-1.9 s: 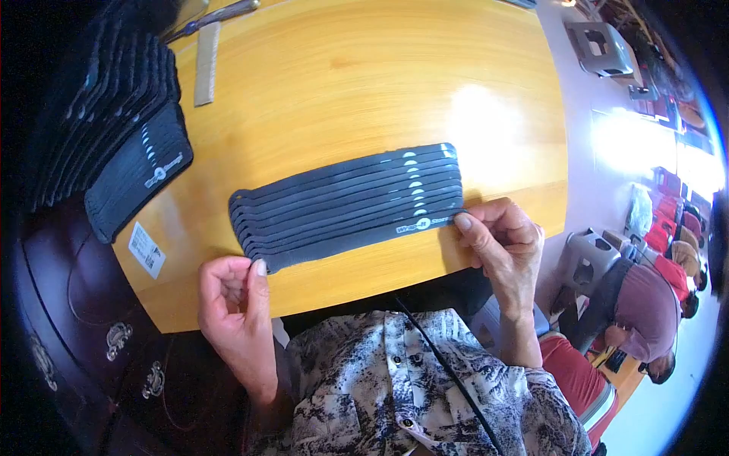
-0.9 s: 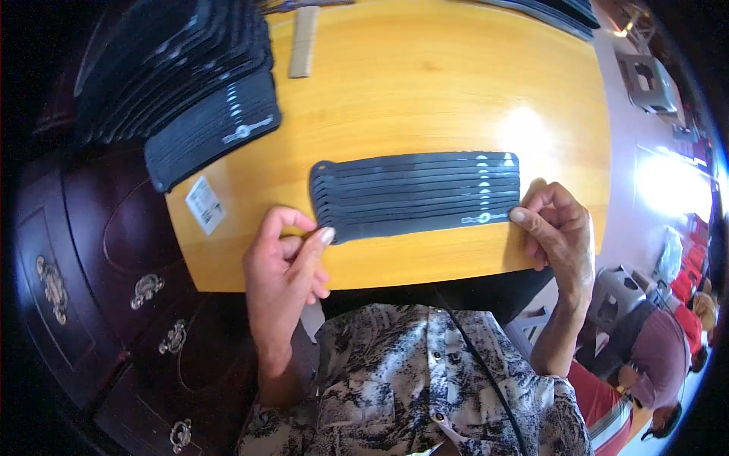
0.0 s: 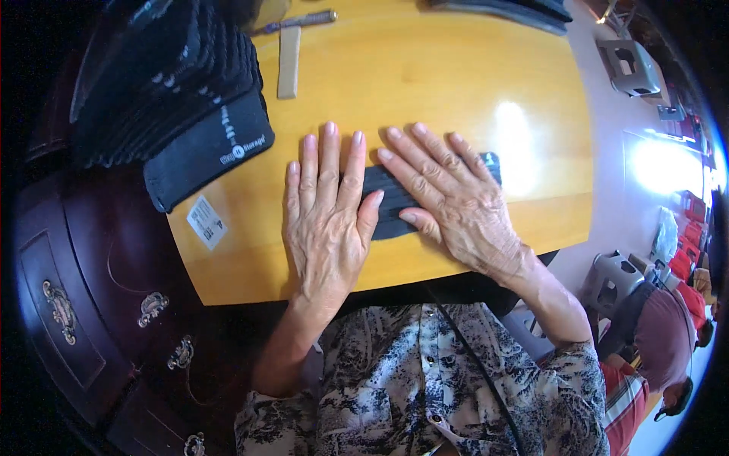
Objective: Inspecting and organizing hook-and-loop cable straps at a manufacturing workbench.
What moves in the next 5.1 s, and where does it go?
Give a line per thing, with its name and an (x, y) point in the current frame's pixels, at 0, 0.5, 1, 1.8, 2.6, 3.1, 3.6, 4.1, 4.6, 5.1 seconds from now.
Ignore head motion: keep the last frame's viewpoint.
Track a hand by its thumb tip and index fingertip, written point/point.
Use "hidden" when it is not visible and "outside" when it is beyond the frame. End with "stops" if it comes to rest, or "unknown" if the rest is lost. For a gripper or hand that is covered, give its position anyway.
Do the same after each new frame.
fanned bundle of black cable straps: (393, 199) (393, 199) (393, 199) (393, 199) (414, 194) (410, 196) (399, 261) (352, 292) (325, 245) (262, 221)
left hand: (380, 192)/(358, 135) (438, 207)/(423, 136) (384, 200)/(362, 138) (433, 196)/(432, 140) (396, 215)/(366, 149) (394, 212)/(365, 146) (384, 222)/(329, 143) (245, 267)/(245, 209) (243, 261)/(263, 233) (212, 267)/(235, 250)
right hand: (401, 217)/(384, 151) (448, 198)/(449, 130) (401, 230)/(393, 155) (451, 209)/(460, 142) (474, 196)/(491, 157) (481, 190)/(487, 184) (450, 312)/(447, 316) (470, 344)/(485, 337) (439, 204)/(455, 194) (371, 189)/(377, 169)

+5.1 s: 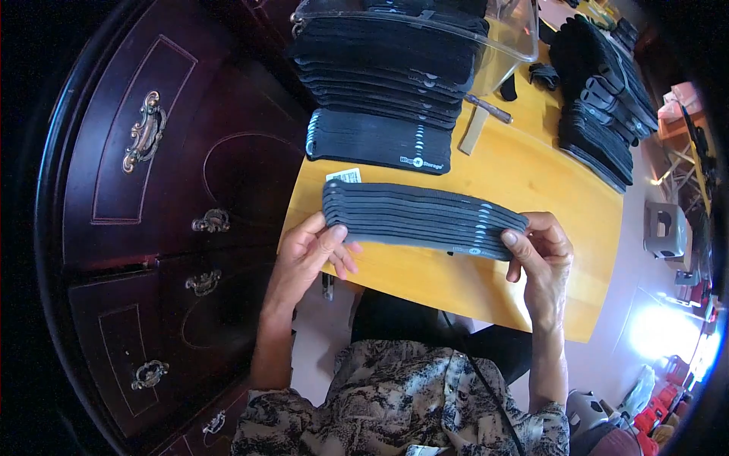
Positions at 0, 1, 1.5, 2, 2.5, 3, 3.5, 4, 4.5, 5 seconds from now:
fanned bundle of black cable straps: (424, 217) (380, 137) (384, 137) (375, 137) (365, 136) (387, 132) (384, 134) (383, 139) (397, 142) (398, 142)
left hand: (336, 224)/(353, 226) (318, 130)/(308, 116) (322, 133)/(313, 115) (331, 139)/(320, 110) (317, 138)/(310, 113) (291, 91)/(279, 81) (310, 94)/(301, 94) (319, 116)/(308, 97) (405, 112)/(427, 60) (415, 101)/(444, 50)
right hand: (507, 236)/(511, 227) (458, 169)/(447, 149) (458, 169)/(447, 150) (405, 165)/(402, 129) (395, 168)/(393, 127) (456, 138)/(463, 128) (443, 156)/(457, 138) (437, 171)/(452, 147) (441, 146)/(457, 144) (435, 153)/(456, 135)

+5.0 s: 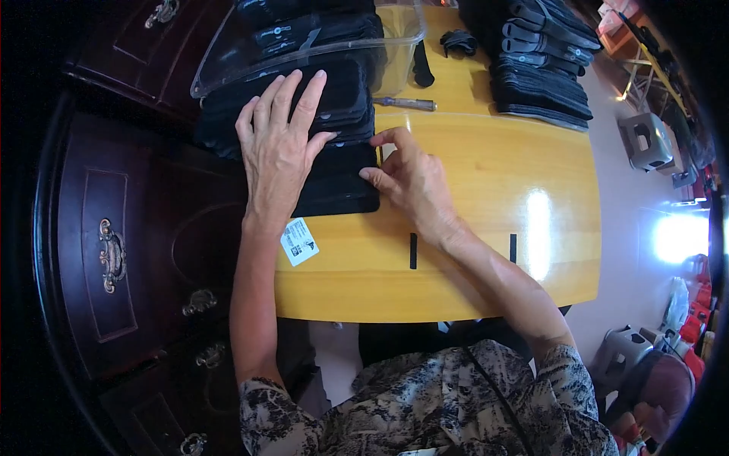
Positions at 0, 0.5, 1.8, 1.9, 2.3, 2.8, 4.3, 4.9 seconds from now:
fanned bundle of black cable straps: (322, 182) (321, 189) (311, 189) stops
left hand: (327, 132)/(327, 73) (345, 205)/(351, 158) (355, 210)/(367, 173) (353, 212)/(364, 175) (354, 209)/(368, 174) (352, 209)/(363, 172) (309, 150)/(292, 88) (313, 150)/(297, 87)
right hand: (366, 175)/(381, 148) (370, 173)/(389, 158) (381, 147)/(386, 136) (378, 148)/(383, 138) (378, 143)/(385, 136) (371, 144)/(382, 136) (351, 171)/(372, 181) (355, 166)/(374, 175)

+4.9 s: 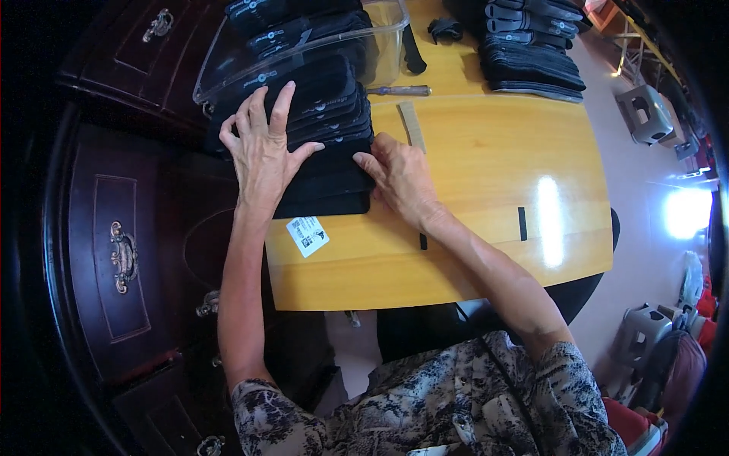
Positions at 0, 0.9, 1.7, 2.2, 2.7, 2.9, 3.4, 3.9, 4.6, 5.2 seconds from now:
fanned bundle of black cable straps: (317, 180) (316, 185) (309, 184) (303, 184) (299, 186) (301, 183) (305, 190) (320, 193) (293, 193) (291, 197)
left hand: (316, 145)/(295, 83) (318, 146)/(294, 85) (363, 201)/(345, 153) (383, 176)/(353, 162) (368, 158)/(344, 156) (362, 156)/(349, 157) (351, 162)/(342, 165) (328, 175)/(315, 192) (353, 171)/(339, 152) (336, 177)/(336, 159)
right hand: (358, 155)/(377, 162) (356, 170)/(372, 175) (392, 153)/(399, 144) (360, 140)/(382, 143) (355, 138)/(373, 142) (356, 136)/(370, 139) (354, 136)/(365, 140) (352, 136)/(367, 145) (356, 162)/(350, 152) (353, 163)/(347, 152)

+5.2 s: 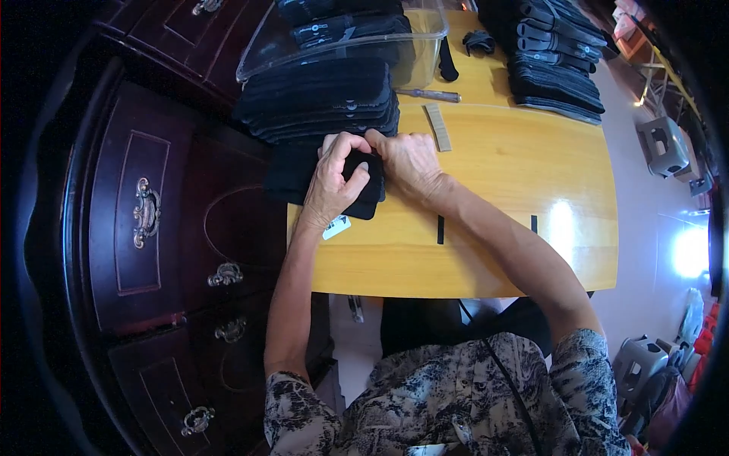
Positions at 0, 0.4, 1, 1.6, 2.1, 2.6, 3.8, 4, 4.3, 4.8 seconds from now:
fanned bundle of black cable straps: (319, 180) (325, 200) (340, 194) (330, 194) (336, 194) (338, 192) (346, 186) stops
fanned bundle of black cable straps: hidden hidden (343, 226) (345, 230) (347, 230) (350, 226) (361, 220) (367, 220) (365, 216) (356, 212)
left hand: (364, 167)/(366, 150) (371, 192)/(374, 192) (286, 152)/(280, 154) (313, 150)/(292, 164) (308, 148)/(295, 164) (303, 150)/(290, 158) (282, 149)/(282, 167) (286, 164)/(291, 174) (318, 200)/(290, 180) (365, 225)/(361, 212)
right hand: (381, 157)/(377, 145) (375, 141)/(386, 139) (345, 154)/(345, 158) (301, 204)/(327, 157) (313, 212)/(322, 159) (312, 212)/(319, 158) (331, 213)/(333, 142) (348, 220)/(344, 138) (358, 205)/(356, 141) (352, 214)/(351, 146)

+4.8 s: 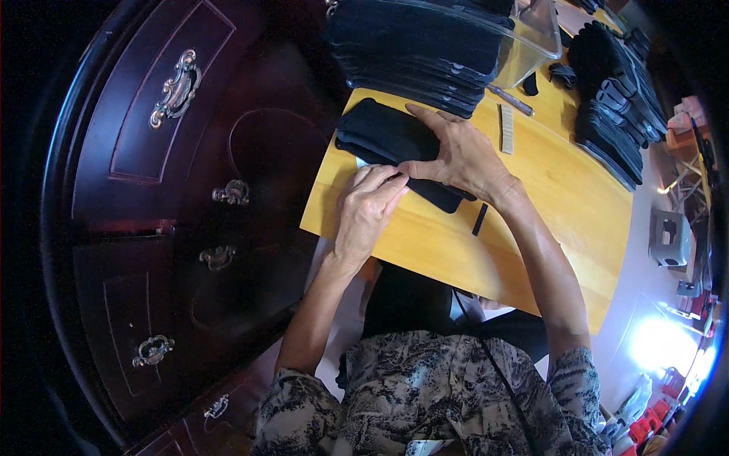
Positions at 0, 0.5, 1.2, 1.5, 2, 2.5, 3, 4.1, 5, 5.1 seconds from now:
fanned bundle of black cable straps: (401, 146) (398, 151) (413, 149) (401, 131) stops
left hand: (402, 190)/(404, 176) (405, 188)/(402, 182) (365, 168)/(373, 122) (356, 153)/(357, 112) (358, 147)/(331, 98) (360, 152)/(336, 100) (319, 42)/(322, 62) (322, 29)/(334, 32) (349, 23)/(340, 0) (333, 26)/(319, 3)
right hand: (399, 174)/(417, 110) (402, 172)/(408, 114) (441, 204)/(453, 128) (437, 173)/(436, 115) (453, 173)/(470, 117) (447, 170)/(469, 120) (446, 112)/(471, 92) (473, 75)/(495, 65) (472, 87)/(495, 75) (469, 96)/(496, 76)

